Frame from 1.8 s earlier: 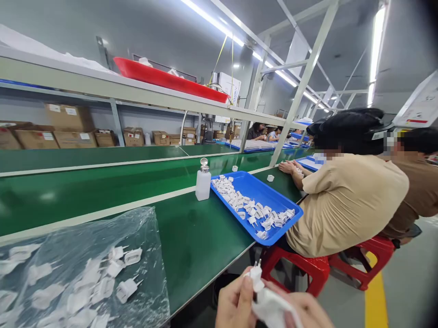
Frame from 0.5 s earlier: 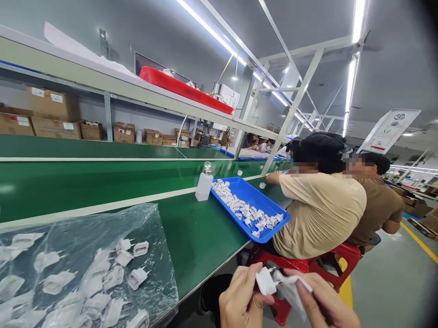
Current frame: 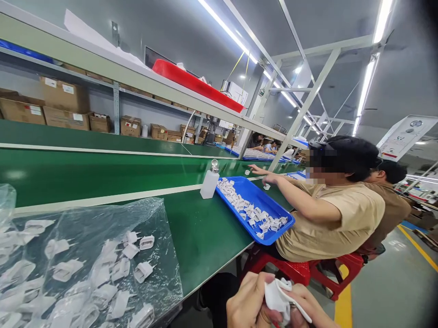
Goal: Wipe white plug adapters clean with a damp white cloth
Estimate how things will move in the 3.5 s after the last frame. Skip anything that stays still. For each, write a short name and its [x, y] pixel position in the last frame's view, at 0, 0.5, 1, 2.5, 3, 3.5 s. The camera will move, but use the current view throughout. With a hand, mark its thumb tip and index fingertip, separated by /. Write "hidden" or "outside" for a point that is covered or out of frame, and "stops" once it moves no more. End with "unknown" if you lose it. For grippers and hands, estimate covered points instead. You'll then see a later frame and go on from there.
white plug adapter: [258, 262] [247, 248] hidden hidden hidden hidden
translucent dispenser bottle with metal cap: [210, 181] [210, 181] [210, 181] [210, 181] [211, 177] [232, 175]
left hand: [280, 320]/[275, 277] [251, 248]/[243, 243] [263, 222]/[261, 211] [190, 226]/[188, 212] [217, 180]/[210, 177] [229, 180]/[233, 168]

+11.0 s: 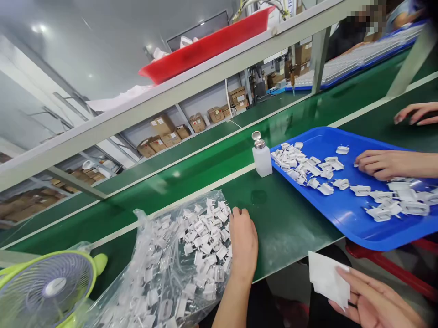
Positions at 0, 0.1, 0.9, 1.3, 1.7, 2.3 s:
white cloth: [329, 278] [330, 275] [292, 238] [291, 233] [305, 229] [326, 252]
white plug adapter: hidden [254, 215] [282, 237] [280, 235] [286, 241] [291, 239]
left hand: [246, 220]/[251, 218] [255, 221]/[263, 220] [273, 239]/[284, 236] [273, 241]/[284, 236] [278, 251]/[289, 230] [287, 246]/[294, 233]
right hand: [336, 272]/[335, 266] [339, 271]/[336, 265] [294, 257]/[281, 233] [290, 245]/[276, 226] [312, 231]/[299, 225] [330, 245]/[314, 243]

